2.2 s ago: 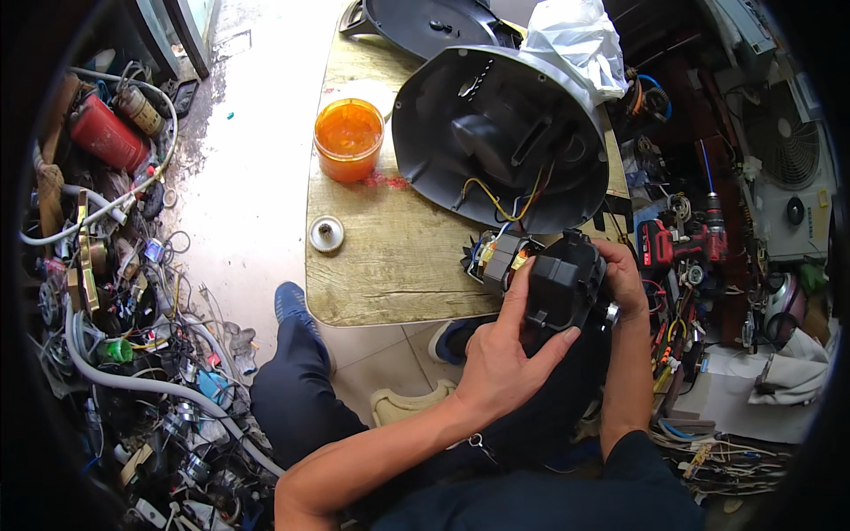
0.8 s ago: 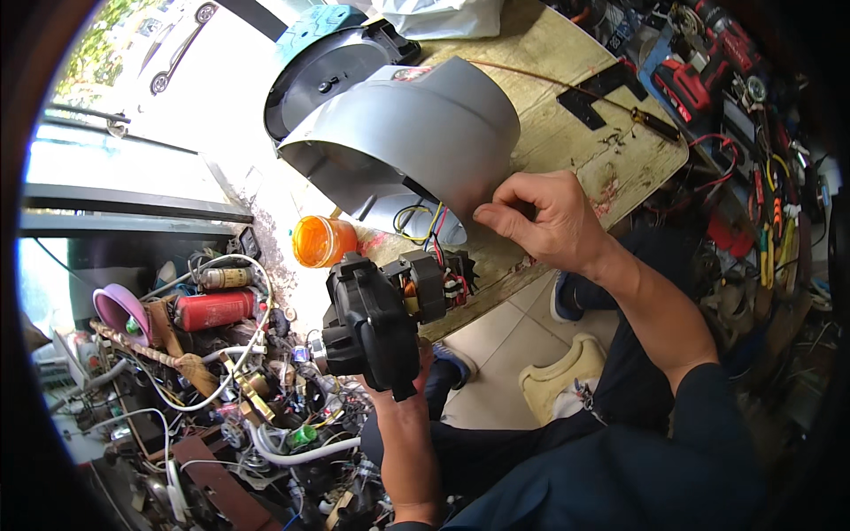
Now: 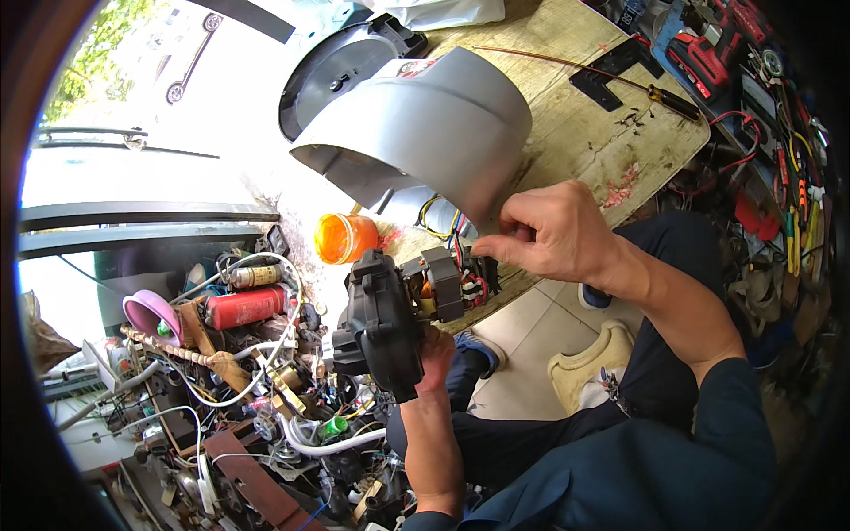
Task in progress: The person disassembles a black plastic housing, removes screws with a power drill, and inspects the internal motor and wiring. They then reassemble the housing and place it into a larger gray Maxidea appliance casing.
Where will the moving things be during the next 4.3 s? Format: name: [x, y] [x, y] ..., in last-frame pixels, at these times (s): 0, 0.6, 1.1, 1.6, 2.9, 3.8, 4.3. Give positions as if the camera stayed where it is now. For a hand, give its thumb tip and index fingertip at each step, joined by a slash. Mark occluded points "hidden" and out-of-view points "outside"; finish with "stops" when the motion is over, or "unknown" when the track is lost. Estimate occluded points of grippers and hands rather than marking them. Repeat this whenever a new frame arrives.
black gearbox housing with motor: [398, 312] [408, 318] [464, 316] [466, 318] [528, 301] [532, 293] [540, 292]
gray Maxidea appliance casing: [417, 141] [417, 141] [417, 141] [421, 149] [444, 175] [426, 187] [435, 183]
left hand: [372, 318]/[394, 292] [365, 320]/[380, 280] [403, 352]/[418, 294] [430, 351]/[424, 294] [546, 346]/[487, 276] [557, 344]/[489, 278] [563, 333]/[497, 277]
right hand: [480, 252]/[521, 235] [480, 249]/[528, 231] [483, 248]/[533, 226] [472, 231]/[470, 125] [559, 139]/[539, 60] [596, 145]/[597, 138] [527, 172]/[520, 61]

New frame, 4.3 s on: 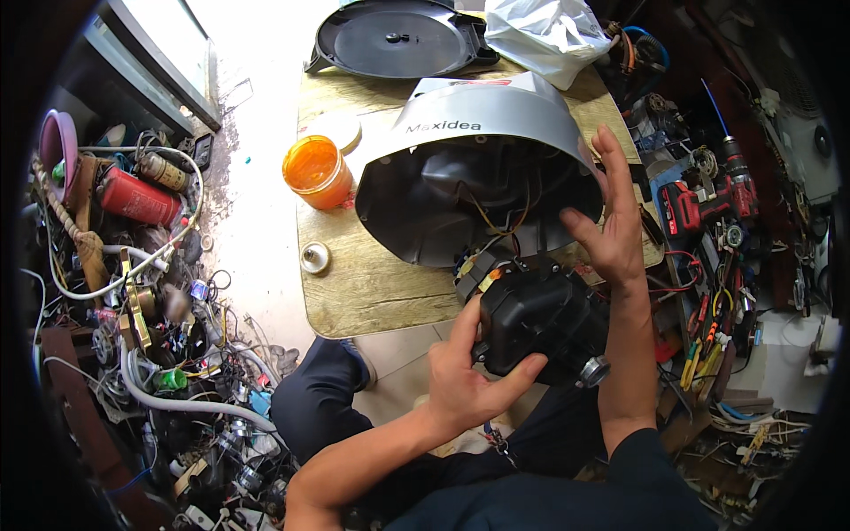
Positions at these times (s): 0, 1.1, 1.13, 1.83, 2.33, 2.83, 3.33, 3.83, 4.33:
black gearbox housing with motor: [534, 313] [525, 308] [525, 309] [536, 290] [537, 283] [530, 278] [530, 278] [535, 279] [542, 282]
left hand: [540, 358]/[496, 285] [530, 347]/[488, 275] [529, 347]/[488, 275] [545, 316]/[506, 269] [561, 322]/[504, 272] [561, 322]/[503, 264] [563, 330]/[516, 271] [570, 337]/[527, 272] [563, 349]/[516, 292]
right hand: [562, 211]/[603, 133] [577, 187]/[591, 126] [575, 190]/[594, 128] [561, 386]/[621, 253] [574, 387]/[631, 254] [543, 356]/[610, 247] [530, 330]/[602, 235] [527, 345]/[603, 237] [531, 346]/[608, 240]

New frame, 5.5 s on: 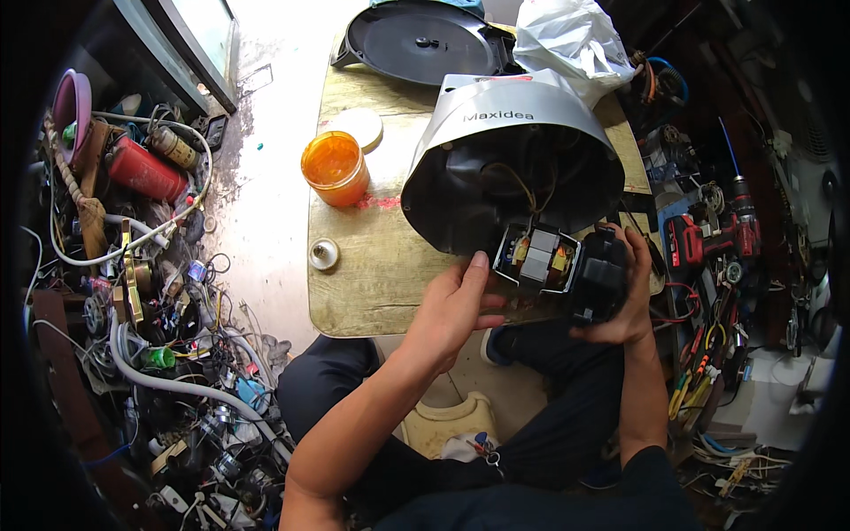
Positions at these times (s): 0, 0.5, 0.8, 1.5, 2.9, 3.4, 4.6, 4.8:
black gearbox housing with motor: [571, 269] [575, 271] [579, 267] [590, 261] [581, 267] [582, 265] [593, 265] [594, 261]
left hand: [484, 256]/[490, 271] [485, 250]/[510, 265] [484, 257]/[515, 270] [487, 260]/[501, 263] [486, 260]/[494, 263] [488, 263]/[496, 265] [508, 273]/[504, 269] [510, 275]/[505, 270]
right hand: [574, 334]/[627, 227] [576, 334]/[630, 229] [578, 332]/[633, 227] [579, 334]/[630, 220] [555, 332]/[633, 230] [562, 324]/[627, 228] [575, 323]/[631, 224] [575, 323]/[632, 224]

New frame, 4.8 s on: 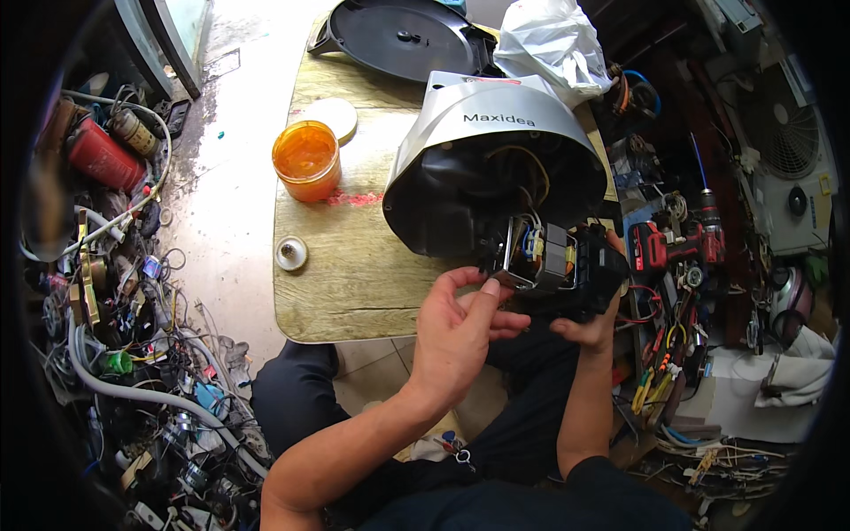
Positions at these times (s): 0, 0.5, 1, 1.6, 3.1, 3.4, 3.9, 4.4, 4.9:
black gearbox housing with motor: [571, 265] [571, 266] [573, 267] [568, 270] [588, 265] [593, 266] [593, 264] [585, 263] [583, 270]
gray Maxidea appliance casing: [494, 163] [494, 163] [494, 163] [494, 163] [494, 163] [494, 163] [494, 163] [485, 163] [472, 160]
left hand: [493, 279]/[483, 273] [498, 283]/[486, 274] [507, 288]/[491, 276] [503, 292]/[487, 278] [527, 325]/[517, 317] [529, 323]/[520, 316] [520, 320]/[510, 316] [481, 224]/[481, 218] [486, 208]/[483, 204]
right hand: [553, 325]/[608, 231] [555, 325]/[608, 230] [560, 344]/[616, 228] [557, 327]/[606, 233] [620, 302]/[597, 252] [626, 300]/[591, 243] [626, 299]/[599, 248] [622, 296]/[587, 240] [623, 301]/[580, 241]

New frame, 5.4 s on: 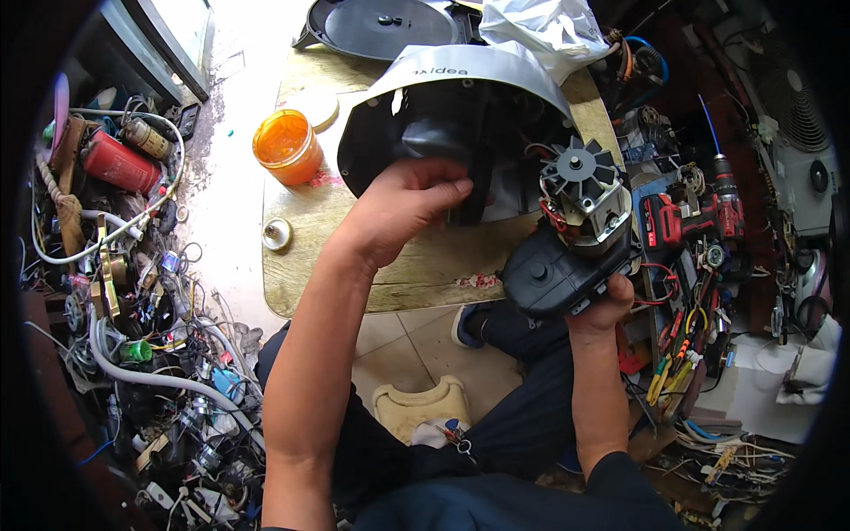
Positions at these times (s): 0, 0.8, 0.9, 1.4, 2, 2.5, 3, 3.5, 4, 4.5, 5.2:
black gearbox housing with motor: [574, 242] [568, 246] [568, 246] [565, 251] [567, 252] [563, 255] [561, 255] [562, 257] [558, 260] [558, 264] [545, 249]
gray Maxidea appliance casing: [454, 133] [452, 135] [453, 135] [459, 138] [461, 136] [452, 128] [453, 127] [452, 127] [451, 128] [449, 128] [428, 120]
left hand: [463, 186]/[468, 182] [476, 143]/[465, 133] [482, 144]/[467, 132] [485, 126]/[474, 122] [486, 126]/[475, 119] [483, 115]/[468, 101] [484, 116]/[471, 106] [483, 116]/[472, 115] [480, 114]/[472, 111] [476, 120]/[468, 115] [456, 115]/[468, 125]
right hand: [620, 277]/[570, 211] [611, 281]/[569, 210] [609, 282]/[569, 213] [608, 284]/[569, 216] [605, 291]/[577, 226] [602, 294]/[577, 234] [599, 297]/[575, 231] [596, 300]/[575, 232] [596, 299]/[573, 232] [593, 301]/[573, 229] [574, 295]/[561, 217]

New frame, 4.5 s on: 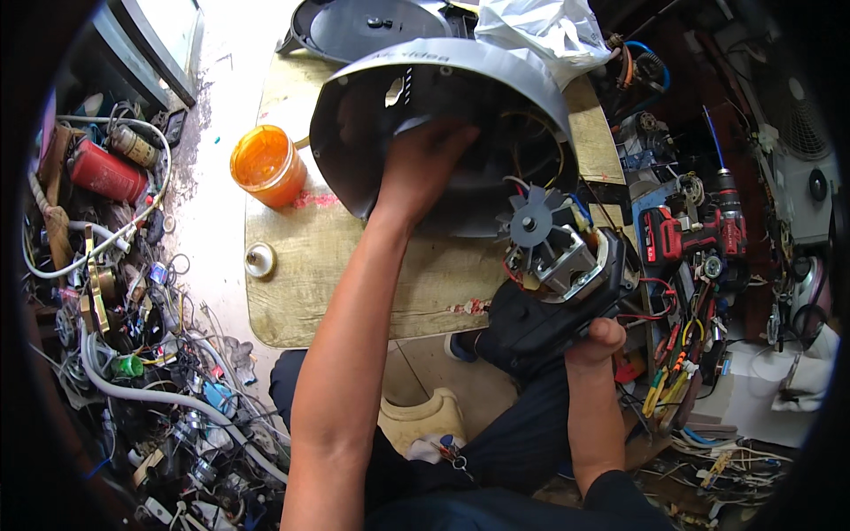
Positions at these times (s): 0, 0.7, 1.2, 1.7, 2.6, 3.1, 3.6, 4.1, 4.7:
black gearbox housing with motor: [558, 289] [546, 277] [551, 279] [550, 275] [590, 319] [609, 315] [622, 313] [622, 305] [606, 302]
gray Maxidea appliance casing: [442, 139] [418, 131] [420, 131] [431, 140] [459, 188] [461, 199] [448, 208] stops
left hand: [472, 134]/[463, 127] [450, 127]/[463, 136] [458, 132]/[465, 138] [356, 204]/[325, 202] [320, 190]/[307, 233] [328, 169]/[299, 218] [592, 461]/[589, 380] [602, 420]/[604, 326] [606, 416]/[603, 322]
right hand: [593, 330]/[574, 251] [575, 326]/[562, 240] [582, 324]/[562, 244] [583, 321]/[563, 246] [645, 364]/[619, 257] [654, 363]/[605, 268] [648, 322]/[610, 283] [648, 275]/[606, 279] [693, 285]/[614, 271]

